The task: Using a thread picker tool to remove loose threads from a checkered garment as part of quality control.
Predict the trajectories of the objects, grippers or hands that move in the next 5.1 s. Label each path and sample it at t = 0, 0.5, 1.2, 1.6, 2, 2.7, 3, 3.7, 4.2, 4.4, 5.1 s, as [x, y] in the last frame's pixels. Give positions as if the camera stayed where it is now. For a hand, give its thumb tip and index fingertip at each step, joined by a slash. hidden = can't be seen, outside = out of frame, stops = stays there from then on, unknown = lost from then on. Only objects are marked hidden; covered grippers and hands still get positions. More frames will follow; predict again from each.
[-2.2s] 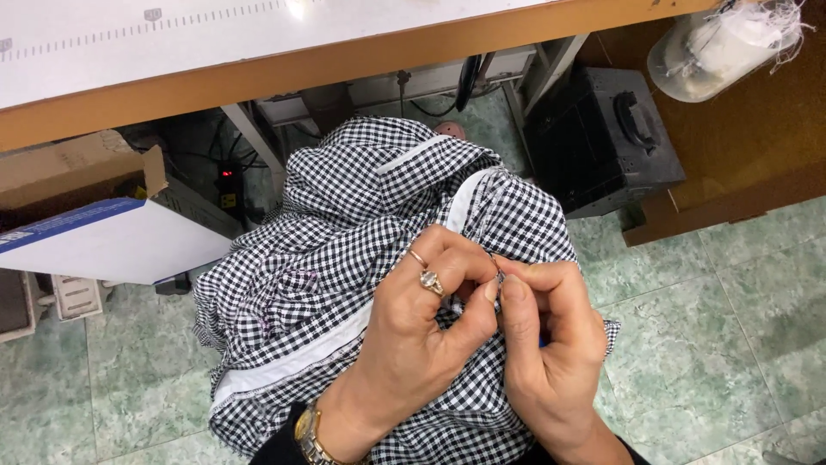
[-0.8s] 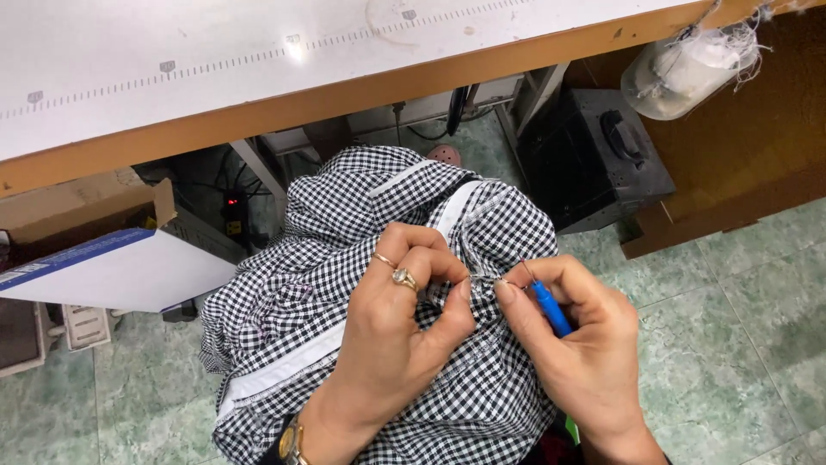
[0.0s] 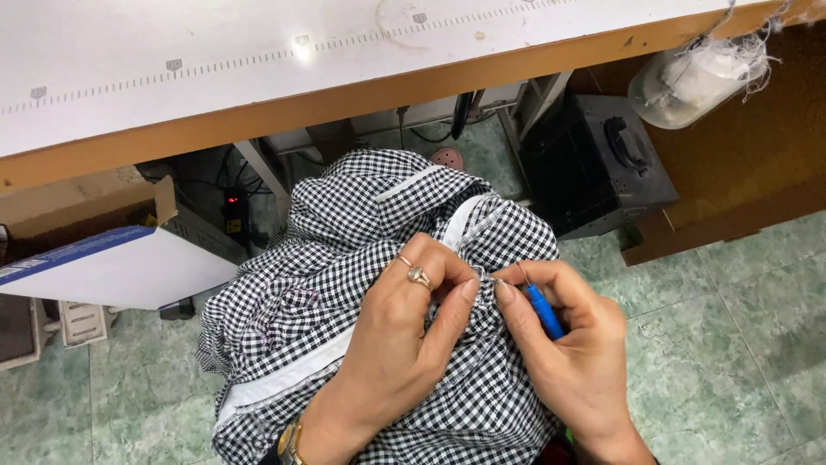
blue-handled thread picker: [542, 309] [534, 360] [524, 347] [523, 345] [525, 348] [524, 344] [525, 329] [527, 297] [545, 311] [542, 315] [548, 310]
right hand: [501, 288]/[501, 286] [500, 323]/[487, 287] [491, 310]/[489, 281] [493, 307]/[490, 281] [494, 309]/[496, 286] [505, 310]/[485, 272] [501, 307]/[479, 280] [521, 263]/[485, 281] [492, 293]/[496, 295] [491, 297]/[495, 295] [502, 288]/[498, 286]

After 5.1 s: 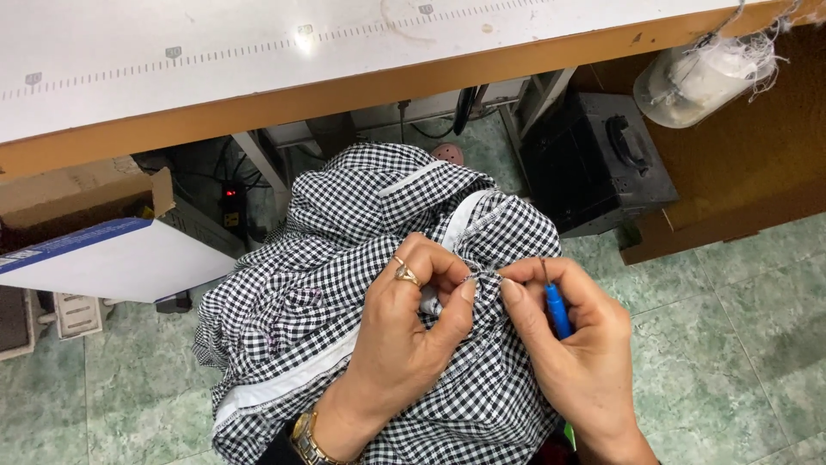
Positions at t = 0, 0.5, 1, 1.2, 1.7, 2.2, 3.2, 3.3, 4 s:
black-and-white checkered garment: [383, 304] [384, 303] [396, 317] [406, 328] [406, 342] [422, 356] [413, 338] [410, 337] [400, 339]
blue-handled thread picker: [555, 307] [570, 303] [602, 300] [626, 288] [586, 281] [634, 326] [630, 288] [631, 278] [565, 358]
left hand: [471, 284]/[462, 291] [469, 279]/[475, 274] [498, 352]/[479, 336] [495, 399]/[477, 362] [435, 405]/[434, 397] [269, 347]/[280, 342] [478, 296]/[475, 291] [475, 295]/[477, 288] [450, 291]/[477, 282]
right hand: [509, 285]/[504, 282] [546, 276]/[512, 277] [572, 270]/[537, 282] [575, 258]/[549, 251] [539, 281]/[510, 278] [551, 306]/[551, 305] [586, 278]/[572, 238] [615, 284]/[571, 240] [512, 329]/[496, 278]

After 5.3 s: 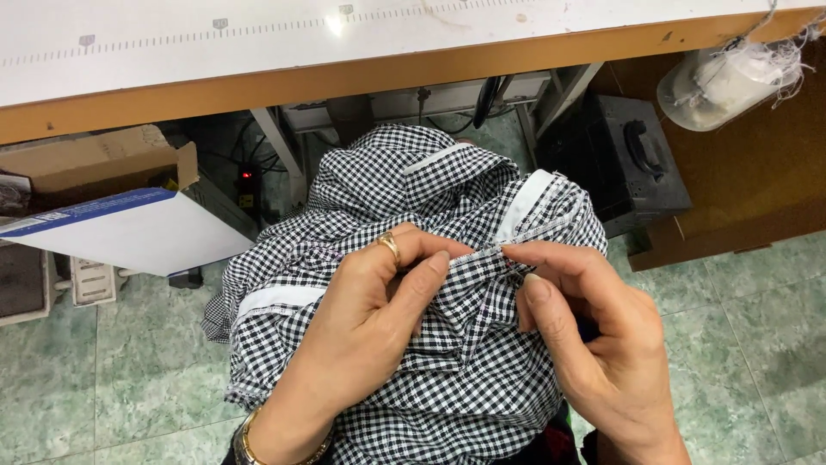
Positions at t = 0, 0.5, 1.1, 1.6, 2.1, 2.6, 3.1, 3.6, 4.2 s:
blue-handled thread picker: [574, 316] [576, 319] [561, 330] [549, 333] [534, 330] [531, 330] stops
left hand: [443, 256]/[475, 254] [442, 255]/[475, 252] [442, 255]/[470, 254] [440, 261]/[456, 269] stops
right hand: [535, 284]/[513, 254] [537, 283]/[516, 252] [518, 295]/[502, 264] [507, 299]/[490, 268] [491, 301]/[477, 261] [488, 300]/[476, 258] stops

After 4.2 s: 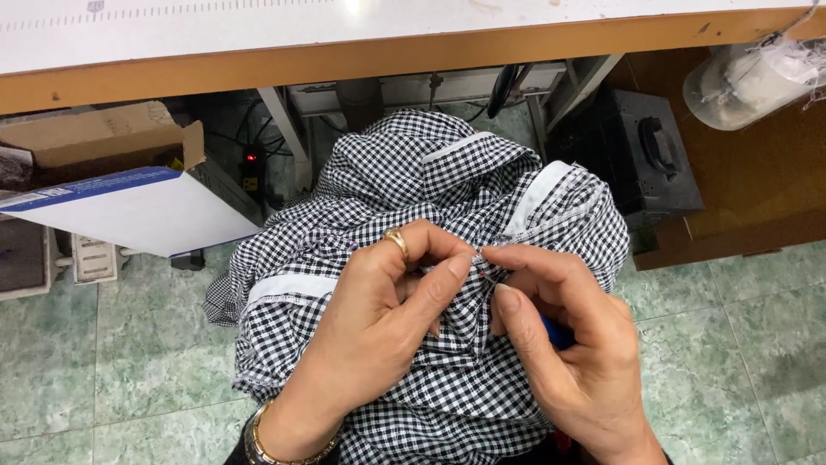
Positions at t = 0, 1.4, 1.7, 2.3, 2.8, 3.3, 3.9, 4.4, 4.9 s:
blue-handled thread picker: [550, 328] [584, 311] [561, 322] [556, 322] stops
left hand: [466, 260]/[479, 267] [467, 261]/[476, 252] [470, 258]/[483, 253] [466, 256]/[483, 257] [461, 254]/[482, 260] [458, 255]/[480, 261] [467, 261]/[479, 265] [469, 260]/[480, 269] [486, 284]/[488, 274]
right hand: [504, 295]/[494, 253] [556, 270]/[542, 247] [516, 285]/[493, 253] [510, 289]/[493, 243] [511, 287]/[495, 246] [509, 287]/[492, 246] [506, 287]/[492, 248] [505, 290]/[494, 254] [511, 278]/[491, 254]

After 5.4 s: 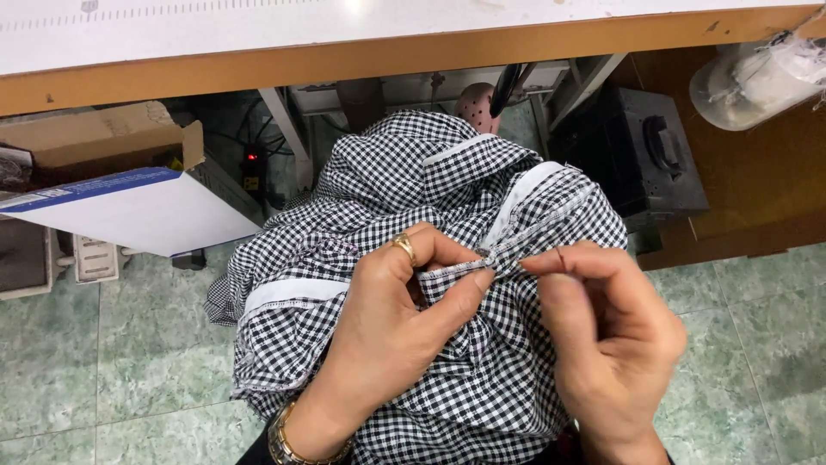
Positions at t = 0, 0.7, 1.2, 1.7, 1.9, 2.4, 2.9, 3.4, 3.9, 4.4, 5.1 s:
blue-handled thread picker: [581, 304] [555, 331] [553, 331] [550, 329] [548, 329] [545, 327] [562, 402] [571, 313] [540, 301] [593, 289] [773, 198]
left hand: [485, 272]/[478, 274] [469, 265]/[480, 264] [469, 268]/[481, 271] [470, 268]/[479, 275] [471, 268]/[481, 273] [477, 285]/[482, 276] [472, 270]/[475, 275] [455, 270]/[488, 261] [440, 266]/[485, 269] [465, 285]/[477, 267] [464, 276]/[463, 284]
right hand: [556, 271]/[542, 268] [514, 295]/[501, 257] [511, 297]/[499, 259] [508, 292]/[497, 259] [508, 292]/[496, 259] [505, 289]/[493, 261] [536, 375]/[519, 376] [500, 308]/[518, 278] [445, 322]/[489, 299] [527, 274]/[536, 285] [725, 154]/[736, 176]

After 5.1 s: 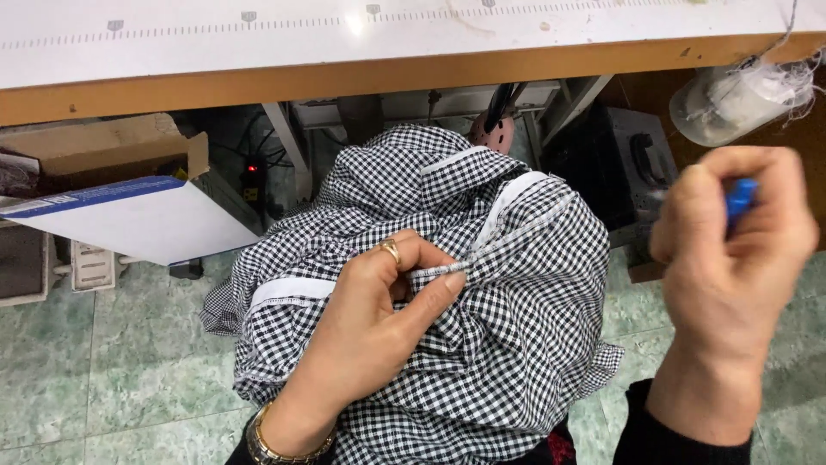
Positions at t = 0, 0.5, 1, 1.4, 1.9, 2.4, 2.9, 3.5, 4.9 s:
blue-handled thread picker: [738, 201] [593, 277] [600, 278] [595, 280] [591, 280] [586, 283] [532, 312] [523, 320] [512, 329]
left hand: [461, 274]/[460, 283] [453, 273]/[464, 267] [485, 275]/[473, 257] [470, 250]/[473, 261] [441, 234]/[451, 244] [420, 240]/[441, 248] [413, 281]/[414, 286] [418, 283]/[430, 280] [424, 272]/[439, 277]
right hand: [695, 162]/[705, 182] [554, 258]/[548, 254] [561, 255]/[539, 247] [558, 260]/[534, 255] [557, 260]/[533, 256] [569, 262]/[526, 260] [523, 284]/[481, 278] [492, 297]/[472, 271] [470, 304]/[457, 265]

